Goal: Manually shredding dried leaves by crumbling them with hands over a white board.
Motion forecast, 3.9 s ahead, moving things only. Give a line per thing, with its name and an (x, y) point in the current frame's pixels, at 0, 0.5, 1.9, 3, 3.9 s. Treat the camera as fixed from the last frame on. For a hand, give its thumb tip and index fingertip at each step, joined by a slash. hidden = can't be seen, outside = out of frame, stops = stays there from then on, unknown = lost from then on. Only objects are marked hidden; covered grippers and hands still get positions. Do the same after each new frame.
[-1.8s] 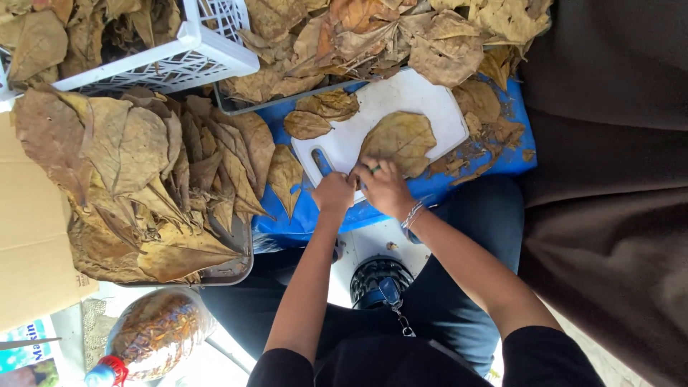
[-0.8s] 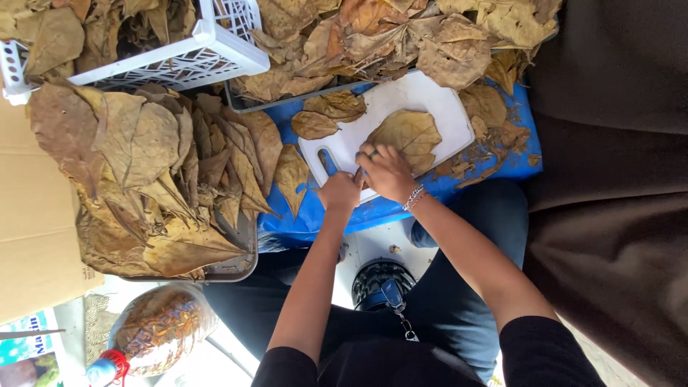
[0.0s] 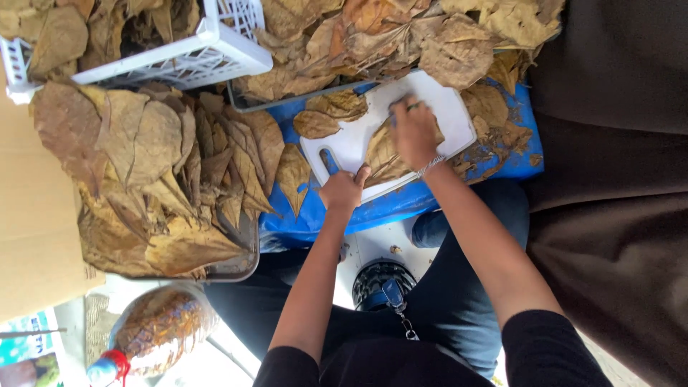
large yellow-brown dried leaf: (391, 148) (397, 141) (409, 132) (401, 134) (411, 129)
blue-gray cloth: (398, 109) (404, 128) (370, 173) (392, 115) (362, 162)
right hand: (394, 127)/(394, 111) (400, 138)/(404, 122) (376, 186)/(372, 169) (390, 113)/(402, 116) (369, 181)/(363, 164)

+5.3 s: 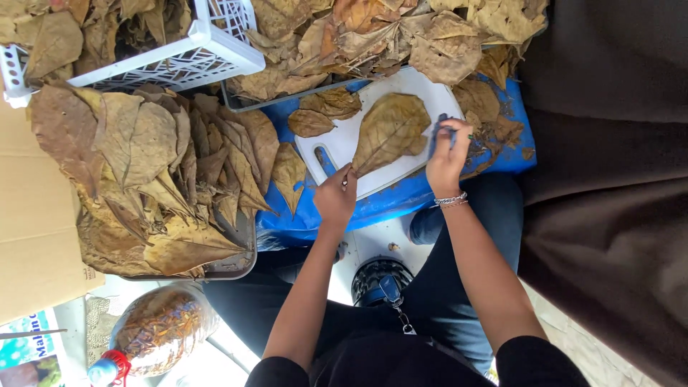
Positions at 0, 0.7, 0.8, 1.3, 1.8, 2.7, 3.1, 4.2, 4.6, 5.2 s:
large yellow-brown dried leaf: (391, 131) (375, 134) (375, 146) (373, 135) (380, 134) (379, 144) (388, 132) (380, 138) (396, 130) (385, 143)
blue-gray cloth: (440, 134) (441, 130) (433, 134) (411, 138) (356, 165) (393, 128) (363, 150) (384, 124) (363, 143) (396, 116)
left hand: (347, 173)/(348, 164) (379, 194)/(378, 195) (385, 217)/(379, 191) (378, 225)/(374, 175) (359, 171)/(350, 161) (371, 178)/(359, 152) (371, 178)/(359, 167) (368, 176)/(362, 167) (366, 175)/(363, 169) (367, 173)/(356, 174)
right hand: (444, 127)/(440, 128) (444, 125)/(444, 123) (439, 128)/(438, 124) (414, 133)/(410, 131) (357, 171)/(348, 158) (392, 144)/(384, 120) (370, 168)/(359, 146) (387, 147)/(381, 119) (369, 154)/(359, 141) (394, 134)/(397, 113)

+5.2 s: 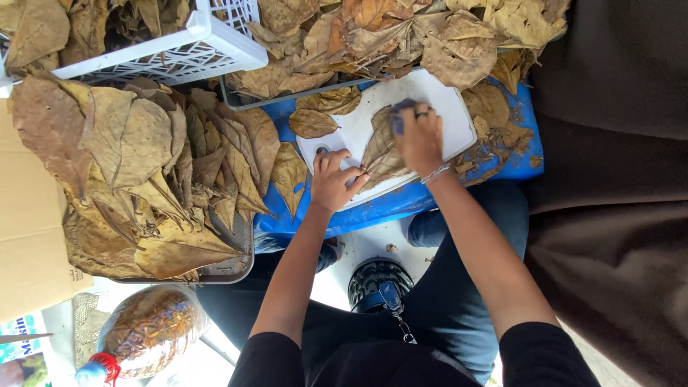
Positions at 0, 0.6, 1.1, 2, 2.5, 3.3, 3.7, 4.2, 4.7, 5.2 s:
large yellow-brown dried leaf: (389, 144) (390, 141) (390, 139) (391, 144) (413, 133) (411, 128) (415, 127) (410, 133) (404, 135) (404, 139)
blue-gray cloth: (401, 116) (406, 121) (402, 122) (404, 128) (371, 166) (364, 158) (380, 117) (388, 110) (396, 109) (423, 127)
right hand: (397, 135)/(401, 113) (403, 141)/(408, 126) (398, 139)/(402, 124) (398, 145)/(405, 132) (374, 174)/(378, 161) (364, 172)/(367, 165) (384, 139)/(383, 127) (390, 122)/(399, 99) (395, 126)/(400, 111) (413, 142)/(424, 128)

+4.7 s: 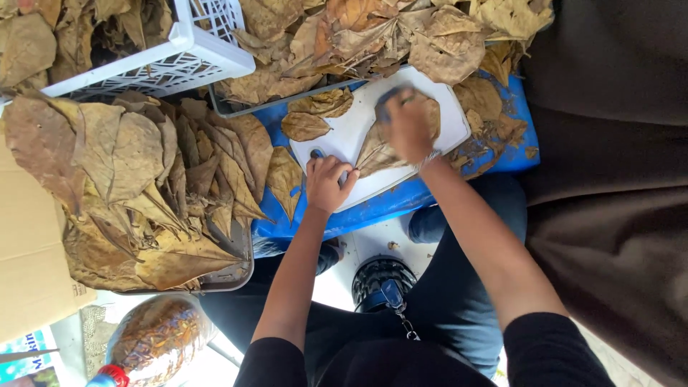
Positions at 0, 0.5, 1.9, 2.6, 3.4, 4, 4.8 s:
large yellow-brown dried leaf: (396, 132) (396, 137) (388, 133) (403, 126) (400, 133) (266, 171) (54, 158)
blue-gray cloth: (387, 106) (415, 123) (384, 109) (357, 143) (409, 184) (387, 180) (384, 180)
left hand: (358, 171)/(349, 173) (358, 170)/(348, 171) (358, 171)/(349, 172) (358, 170)/(349, 172) (357, 169)/(348, 171) (239, 241)/(235, 241) (118, 215)/(82, 224)
right hand: (387, 124)/(391, 108) (407, 139)/(416, 124) (384, 127)/(390, 113) (357, 167)/(357, 151) (411, 177)/(410, 181) (390, 169)/(391, 174) (387, 172)/(386, 176)

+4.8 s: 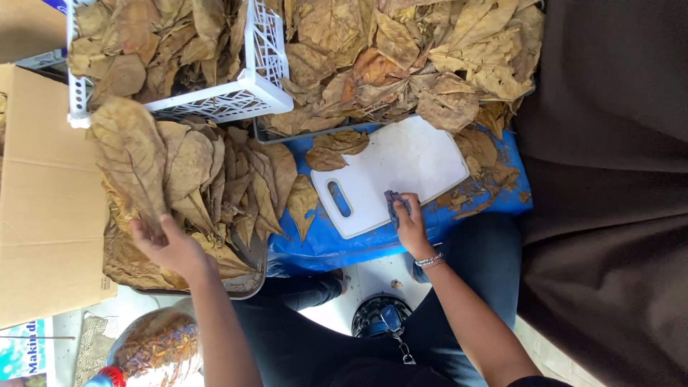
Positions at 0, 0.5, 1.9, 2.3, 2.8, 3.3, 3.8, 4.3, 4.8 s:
large yellow-brown dried leaf: (131, 159) (131, 174) stops
blue-gray cloth: (394, 205) (395, 205) (513, 70) (452, 180) (409, 191) (380, 195) (381, 179) (390, 179) (389, 177)
small round tan dried leaf: (447, 103) (447, 103) (512, 20) (412, 136) (384, 192) (387, 184) stops
left hand: (167, 212)/(137, 217) (199, 218)/(165, 216) (354, 272)/(348, 258) (355, 263)/(351, 251) (371, 211)/(369, 200) (367, 219)/(359, 219) (370, 210)/(370, 210) stops
right hand: (397, 198)/(397, 202) (398, 196)/(392, 198) (533, 36)/(534, 32) (449, 151)/(449, 160) (421, 178)/(415, 181) (361, 220)/(355, 198) (382, 201)/(372, 183) (386, 201)/(381, 179) (386, 193)/(384, 174)

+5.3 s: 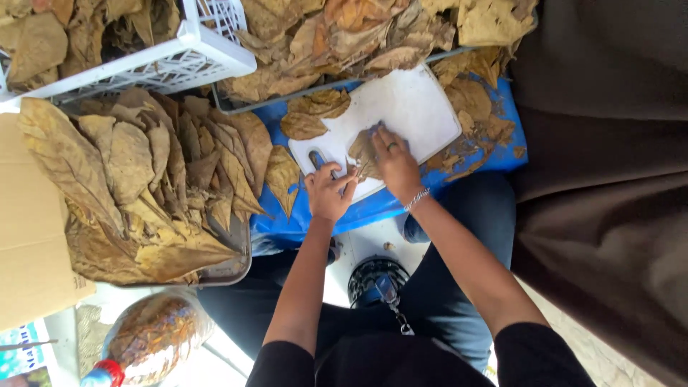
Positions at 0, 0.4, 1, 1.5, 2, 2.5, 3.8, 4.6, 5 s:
blue-gray cloth: (376, 137) (377, 136) (360, 161) (358, 160) (363, 160) (368, 148) (360, 160) (428, 122) (438, 161)
right hand: (379, 151)/(374, 131) (383, 148)/(375, 133) (364, 173)/(353, 165) (355, 174)/(343, 165) (359, 170)/(349, 163) (370, 160)/(362, 152) (365, 175)/(356, 159) (423, 139)/(420, 122) (454, 151)/(445, 138)

